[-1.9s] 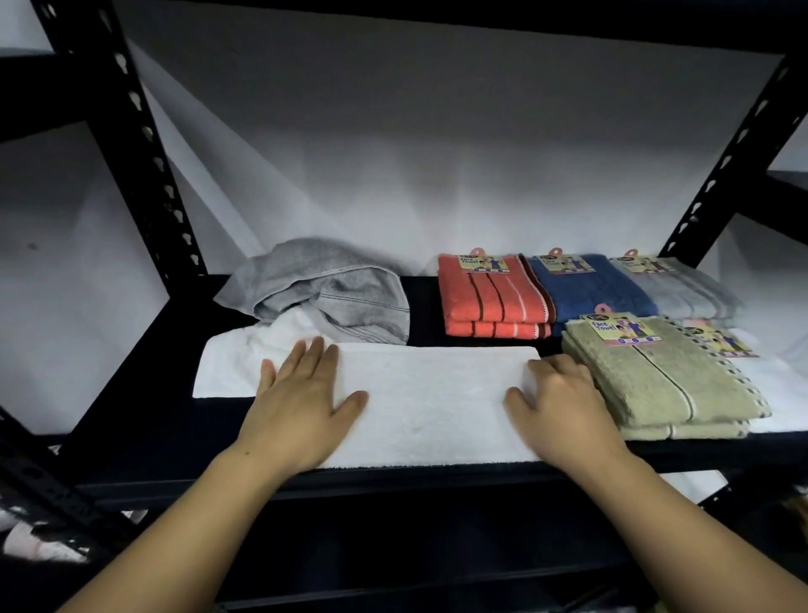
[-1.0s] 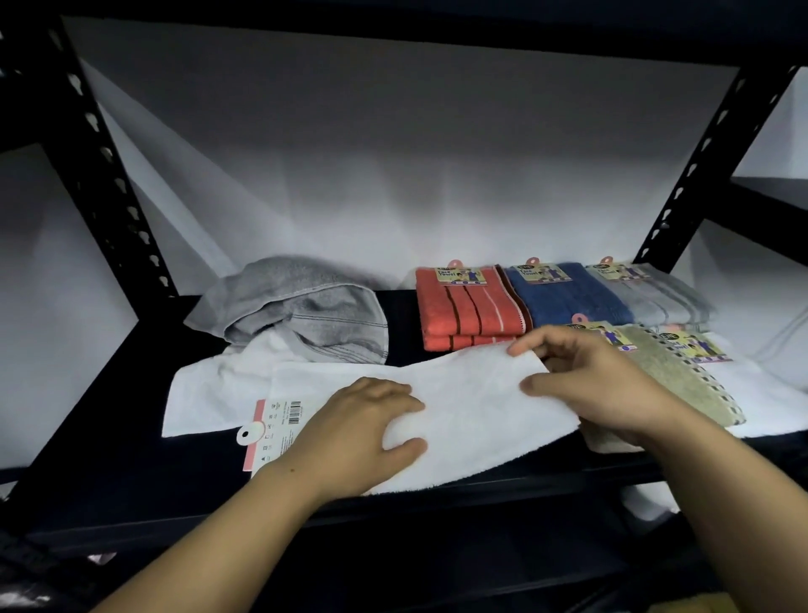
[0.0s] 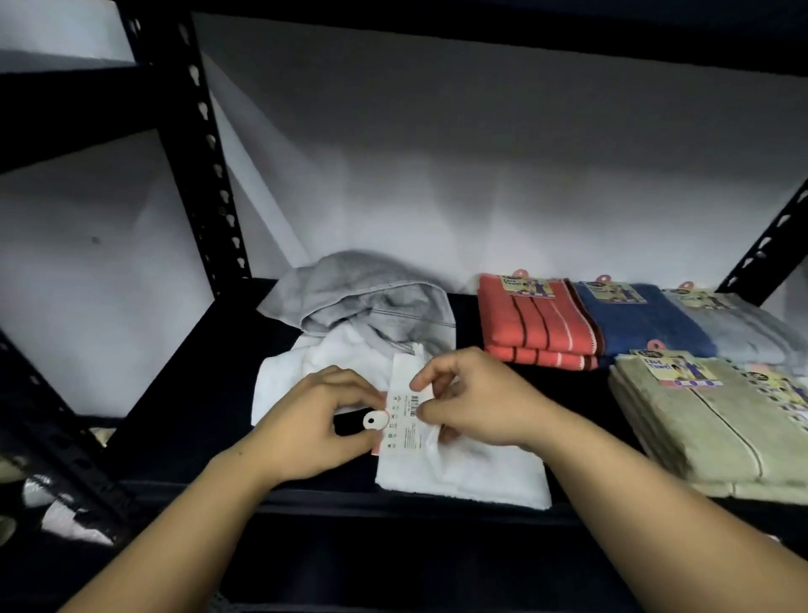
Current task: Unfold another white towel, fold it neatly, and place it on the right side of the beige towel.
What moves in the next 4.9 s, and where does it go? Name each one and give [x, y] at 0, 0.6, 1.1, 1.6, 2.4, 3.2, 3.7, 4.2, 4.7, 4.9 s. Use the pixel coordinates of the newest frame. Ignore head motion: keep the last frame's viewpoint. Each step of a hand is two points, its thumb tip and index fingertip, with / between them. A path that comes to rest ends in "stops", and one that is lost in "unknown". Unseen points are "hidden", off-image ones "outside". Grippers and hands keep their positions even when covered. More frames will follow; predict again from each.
white face towel: [461, 458] [444, 439] [444, 434] [447, 429] [456, 428] [652, 405] outside outside outside outside
left hand: [384, 436]/[391, 408] [386, 434]/[389, 406] [386, 434]/[392, 405] [384, 436]/[385, 411] [376, 398]/[370, 415] [612, 360]/[575, 336] [716, 342]/[754, 326] [795, 384]/[795, 362] [776, 402]/[767, 345] [772, 396]/[755, 357]
right hand: [421, 416]/[412, 396] [390, 418]/[395, 392] [420, 445]/[444, 370] [383, 429]/[414, 365] [396, 423]/[420, 395] [677, 342]/[641, 327] outside outside outside [800, 381]/outside

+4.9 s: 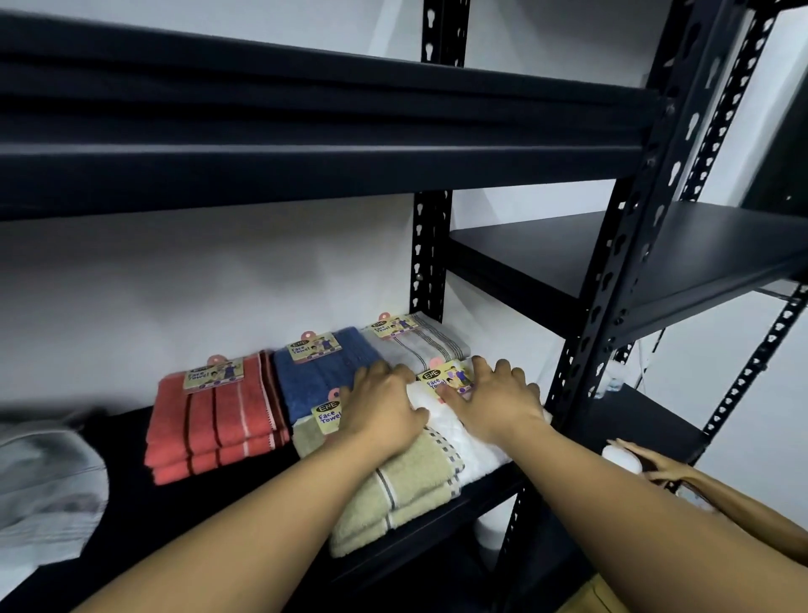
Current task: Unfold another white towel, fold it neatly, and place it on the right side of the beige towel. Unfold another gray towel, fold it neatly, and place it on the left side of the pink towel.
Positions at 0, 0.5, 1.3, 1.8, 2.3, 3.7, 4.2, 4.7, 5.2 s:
white face towel: [465, 420] [465, 421] [473, 415] [484, 403] stops
plain gray face towel: [48, 483] [48, 483] [48, 483] [48, 483] [48, 483] [151, 576] [140, 562] [155, 555] [180, 582]
left hand: [423, 406]/[412, 373] [442, 411]/[404, 414] [411, 473]/[387, 405] [178, 561]/[184, 525] [29, 559]/[11, 527] [130, 601]/[127, 518] outside outside [122, 560]/[124, 479]
right hand: [441, 383]/[475, 368] [432, 389]/[476, 361] [425, 402]/[458, 369] [172, 517]/[195, 487] [159, 556]/[169, 516] [152, 523]/[181, 485] [104, 595]/[128, 513] [165, 520]/[209, 484] [166, 543]/[190, 499]

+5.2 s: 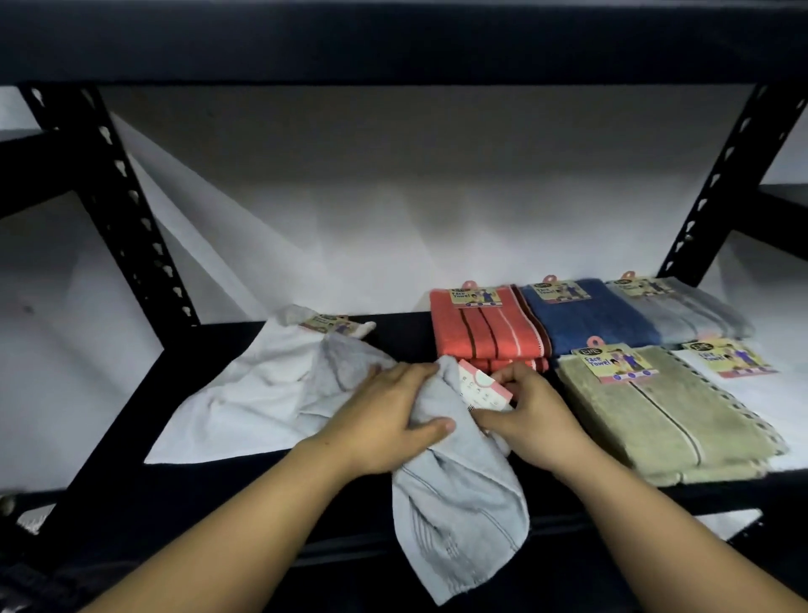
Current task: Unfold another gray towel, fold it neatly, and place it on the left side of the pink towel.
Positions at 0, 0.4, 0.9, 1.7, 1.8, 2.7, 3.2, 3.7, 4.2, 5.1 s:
plain gray face towel: [436, 455] [475, 438] [559, 460] [625, 565] [628, 567] [716, 610] outside [717, 605] outside [668, 558]
left hand: [453, 421]/[438, 361] [477, 354]/[471, 335] [651, 359]/[618, 349] outside outside unknown
right hand: [470, 420]/[487, 393] [527, 375]/[549, 354] [807, 402]/[771, 328] outside outside outside outside unknown

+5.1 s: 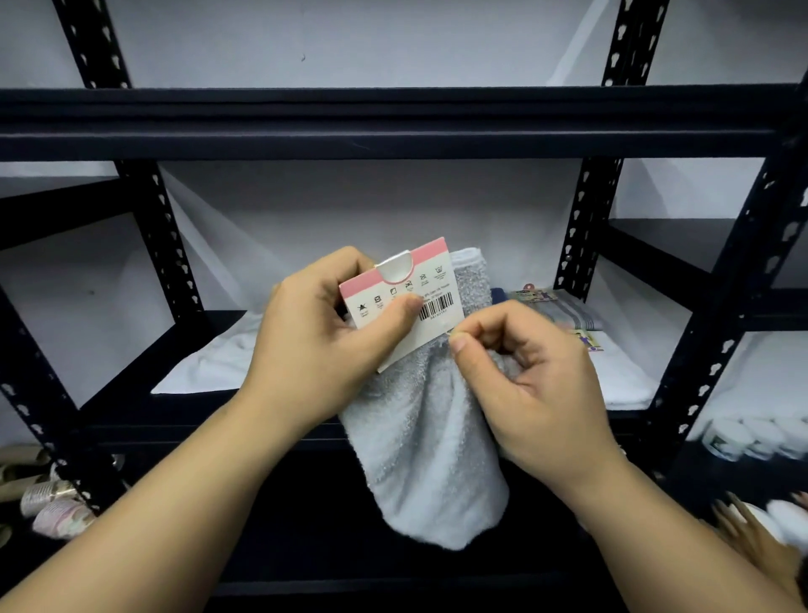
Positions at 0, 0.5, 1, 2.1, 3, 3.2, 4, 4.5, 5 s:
plain gray face towel: [427, 417] [397, 429] [391, 436] [349, 387] [330, 387] [327, 385] [331, 383] [343, 385] [344, 383]
white face towel: [217, 360] [217, 360] [217, 360] [217, 360] [214, 311] [228, 312] [248, 332] stops
left hand: [421, 297]/[389, 304] [397, 311]/[376, 307] [392, 347]/[389, 313] [273, 355]/[269, 354] [260, 349]/[263, 341] [260, 340]/[262, 332] [356, 384]/[353, 374] [370, 348]/[366, 349] [359, 355]/[370, 342]
right hand: [456, 341]/[459, 345] [429, 335]/[426, 317] [417, 324]/[411, 306] [388, 357]/[398, 363] [320, 373]/[336, 357] [316, 369]/[334, 359] [389, 360]/[378, 355] [412, 361]/[409, 354] [388, 347]/[388, 345]

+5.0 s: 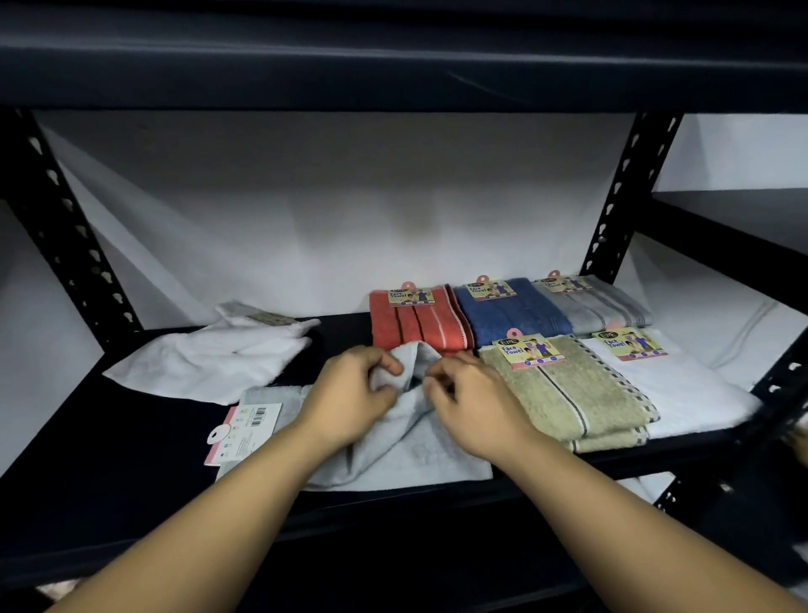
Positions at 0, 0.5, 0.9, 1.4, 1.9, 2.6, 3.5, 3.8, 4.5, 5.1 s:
plain gray face towel: [372, 436] [363, 437] [367, 428] [380, 423] [377, 418] [372, 428] [367, 426] [360, 428] [355, 420] [359, 412]
left hand: [386, 393]/[401, 375] [393, 373]/[393, 331] [410, 357]/[409, 332] [425, 320]/[425, 316] [407, 299]/[402, 298] [418, 309]/[410, 305] [383, 302]/[373, 306] [384, 310]/[375, 312] [379, 297]/[369, 303] [392, 279]/[382, 276]
right hand: [428, 382]/[424, 376] [412, 385]/[411, 386] [426, 359]/[435, 364] [455, 347]/[464, 332] [416, 457]/[415, 433] [419, 471]/[418, 420] [461, 443]/[466, 434] [449, 430]/[467, 394] [455, 437]/[449, 416] [419, 426]/[415, 410]

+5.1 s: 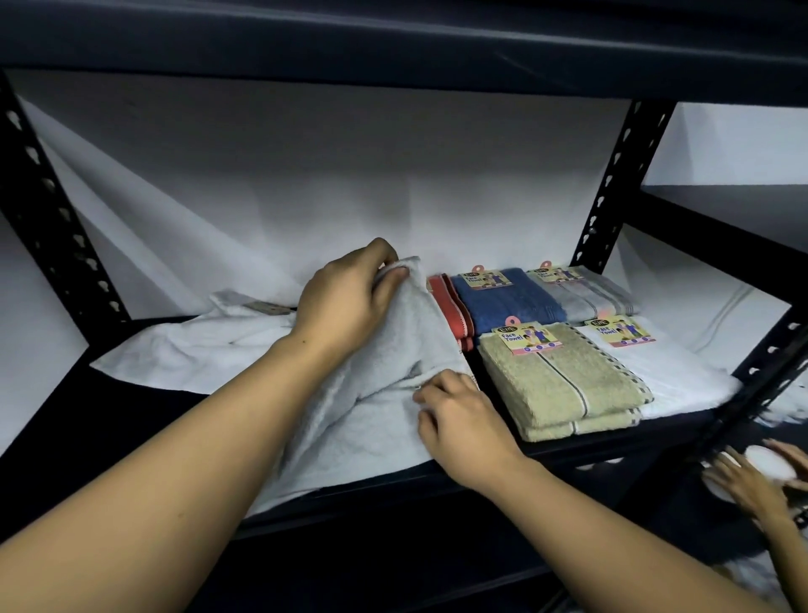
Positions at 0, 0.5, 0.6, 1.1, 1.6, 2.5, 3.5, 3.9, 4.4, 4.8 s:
plain gray face towel: [366, 398] [358, 402] [356, 401] [364, 405] [370, 425] [352, 412] [370, 410] [364, 410] [374, 412] [373, 412]
left hand: [401, 265]/[390, 263] [379, 263]/[368, 270] [375, 264]/[364, 272] [415, 285]/[404, 296] [416, 337]/[411, 338] [434, 381]/[437, 387] [388, 335]/[362, 352] [377, 292]/[359, 305] [395, 301]/[377, 309] [383, 285]/[381, 295]
right hand: [424, 412]/[419, 397] [422, 426]/[406, 393] [421, 425]/[409, 392] [409, 431]/[409, 376] [462, 452]/[457, 406] [482, 434]/[484, 395] [460, 411]/[472, 388] [474, 441]/[480, 416] [480, 442]/[489, 433] [477, 444]/[477, 450]

